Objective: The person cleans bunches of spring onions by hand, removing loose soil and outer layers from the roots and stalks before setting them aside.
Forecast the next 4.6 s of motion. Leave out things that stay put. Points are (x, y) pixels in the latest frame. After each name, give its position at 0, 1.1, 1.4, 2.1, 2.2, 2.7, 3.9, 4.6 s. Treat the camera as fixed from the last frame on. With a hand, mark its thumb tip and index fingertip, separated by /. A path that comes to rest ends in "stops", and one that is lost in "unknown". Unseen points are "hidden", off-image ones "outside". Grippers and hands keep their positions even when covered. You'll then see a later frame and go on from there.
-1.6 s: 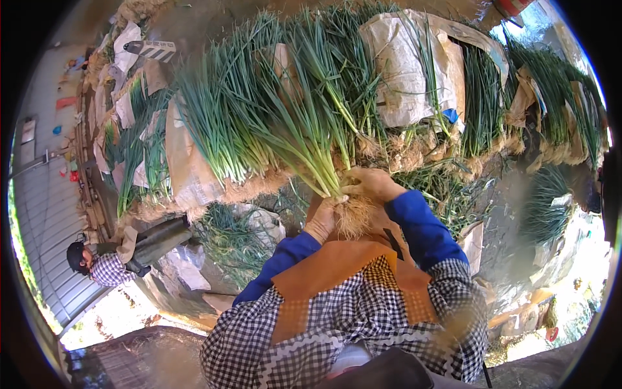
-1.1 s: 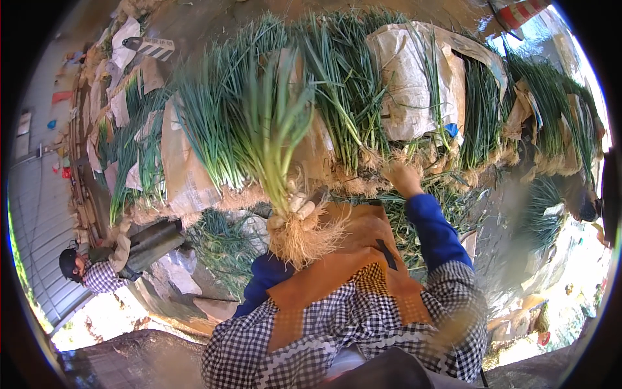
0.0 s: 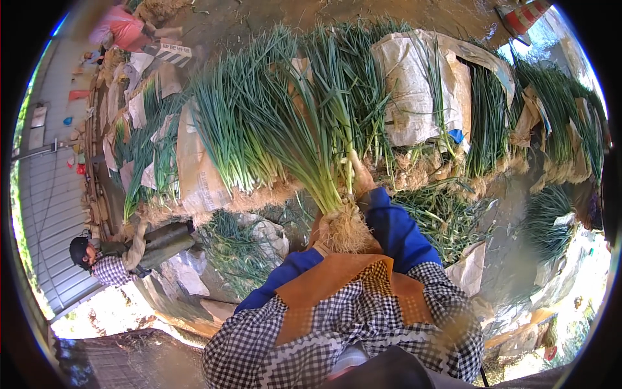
large bunch of spring onions: (317, 170) (312, 168) (310, 171) (314, 172) (315, 172) (317, 170) (346, 171) (353, 160)
left hand: (339, 213)/(345, 202) (335, 212)/(344, 201) (335, 213)/(344, 203) (317, 217)/(331, 203) (309, 219)/(322, 204) (328, 212)/(341, 198) (365, 210)/(383, 200) (382, 195)/(391, 189)
right hand: (350, 156)/(337, 164) (350, 164)/(344, 168) (346, 166)/(346, 166) (405, 170)/(403, 168) (414, 203)/(417, 202) (370, 213)/(374, 219) (391, 239)/(389, 249) (432, 262)/(431, 271)

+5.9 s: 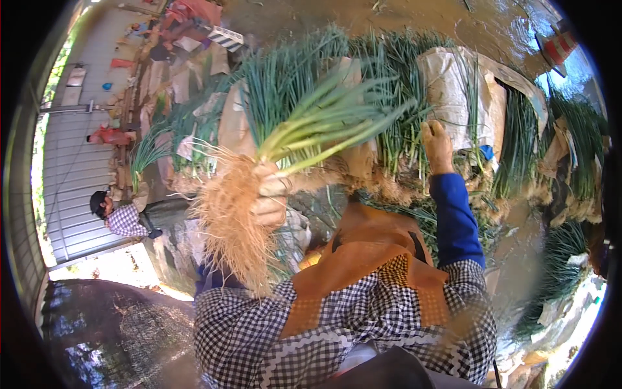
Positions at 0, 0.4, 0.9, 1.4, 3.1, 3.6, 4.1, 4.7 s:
large bunch of spring onions: (292, 144) (283, 89) (324, 136) (325, 144) hidden hidden hidden hidden
left hand: (244, 193)/(265, 183) (218, 129)/(241, 116) (271, 152)/(293, 141) (246, 143)/(269, 131) (264, 219)/(270, 219) (287, 185)/(286, 182) (367, 184)/(370, 179) (402, 191)/(405, 182)
right hand: (419, 126)/(421, 127) (292, 146)/(305, 100) (433, 194)/(430, 201) (325, 175)/(313, 181) (406, 223)/(408, 230) (411, 172)/(417, 171) (420, 170)/(418, 174) (424, 151)/(420, 148)

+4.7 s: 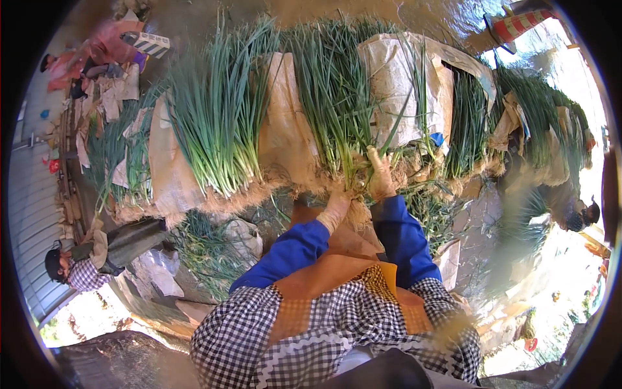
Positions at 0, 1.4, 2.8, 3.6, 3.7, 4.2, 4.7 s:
small bunch of spring onions: (342, 146) (345, 148) (330, 162) (331, 153) (330, 155) (332, 152) (318, 152)
left hand: (350, 190)/(352, 179) (344, 184)/(344, 183) (326, 198)/(335, 198) (328, 184)/(336, 189) (330, 187)/(336, 190) (337, 197)/(336, 195) (315, 191)/(319, 187)
right hand: (372, 150)/(367, 146) (365, 191)/(367, 189) (343, 208)/(338, 206) (366, 203)/(370, 196) (340, 202)/(349, 202) (333, 173)/(346, 172) (396, 245)/(396, 237)

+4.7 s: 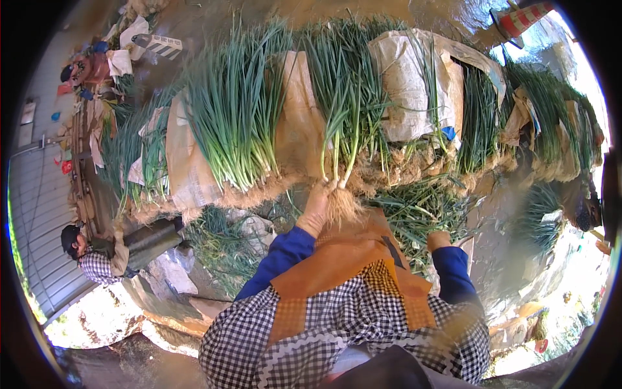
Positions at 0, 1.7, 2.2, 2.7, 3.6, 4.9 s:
small bunch of spring onions: (339, 144) (329, 135) (356, 145) (357, 147) (268, 131) (341, 159)
left hand: (335, 182)/(339, 178) (341, 190)/(340, 188) (356, 187)/(363, 187) (363, 189)/(365, 183) (290, 162)/(291, 155) (349, 193)/(348, 185)
right hand: (411, 239)/(411, 231) (387, 221)/(396, 217) (366, 176)/(366, 181) (373, 175)/(371, 176) (343, 157)/(353, 158) (361, 204)/(367, 202)

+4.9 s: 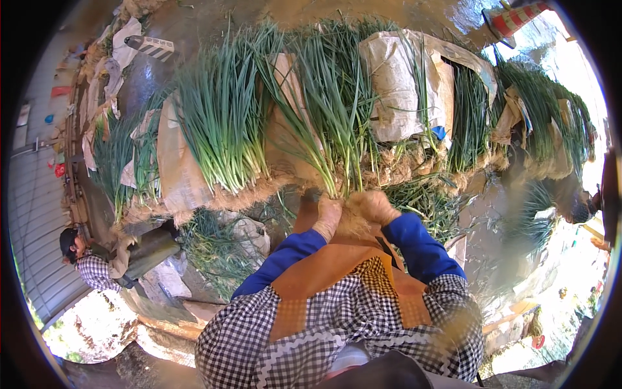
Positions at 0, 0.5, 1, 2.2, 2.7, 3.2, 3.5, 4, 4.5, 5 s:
small bunch of spring onions: (330, 160) (325, 156) (326, 162) (310, 159) (317, 159) (310, 169) (316, 168) (330, 171) (337, 167) (338, 165)
left hand: (339, 195)/(337, 186) (333, 188)/(334, 184) (330, 200)/(328, 194) (312, 193)/(319, 193) (317, 201)/(322, 198) (309, 210)/(315, 207) (320, 206)/(323, 199) (326, 209)/(332, 205) (340, 206)/(343, 199) (335, 214)/(341, 196)
right hand: (351, 205)/(356, 203) (407, 205)/(411, 200) (356, 182)/(362, 187) (334, 178)/(330, 187) (350, 148)/(352, 138) (457, 134)/(452, 133) (329, 186)/(331, 167) (473, 193)/(471, 195) (351, 198)/(358, 196) (385, 233)/(386, 239)

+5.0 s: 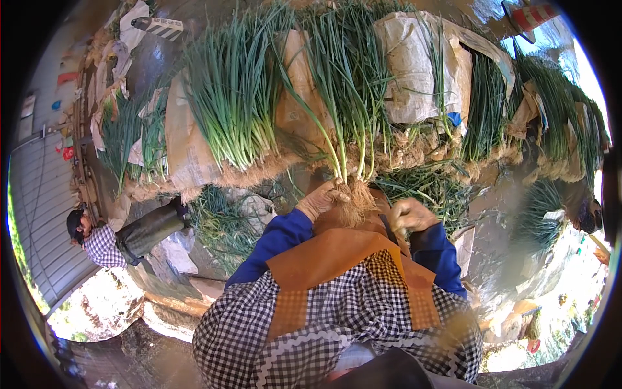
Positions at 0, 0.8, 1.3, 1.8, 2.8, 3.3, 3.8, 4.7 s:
small bunch of spring onions: (350, 144) (351, 136) (342, 136) (333, 134) (301, 133) (327, 141) (323, 140) (290, 131)
left hand: (345, 195)/(352, 176) (353, 173)/(358, 173) (356, 172)/(360, 165) (342, 177)/(350, 170) (331, 173)/(329, 168) (347, 181)/(349, 178) (338, 177)/(341, 169) (305, 166)/(309, 159)
right hand: (395, 218)/(396, 225) (361, 157)/(357, 161) (360, 160)/(359, 150) (399, 202)/(398, 207) (350, 146)/(348, 152) (382, 159)/(376, 166) (427, 195)/(437, 190) (351, 133)/(362, 134)

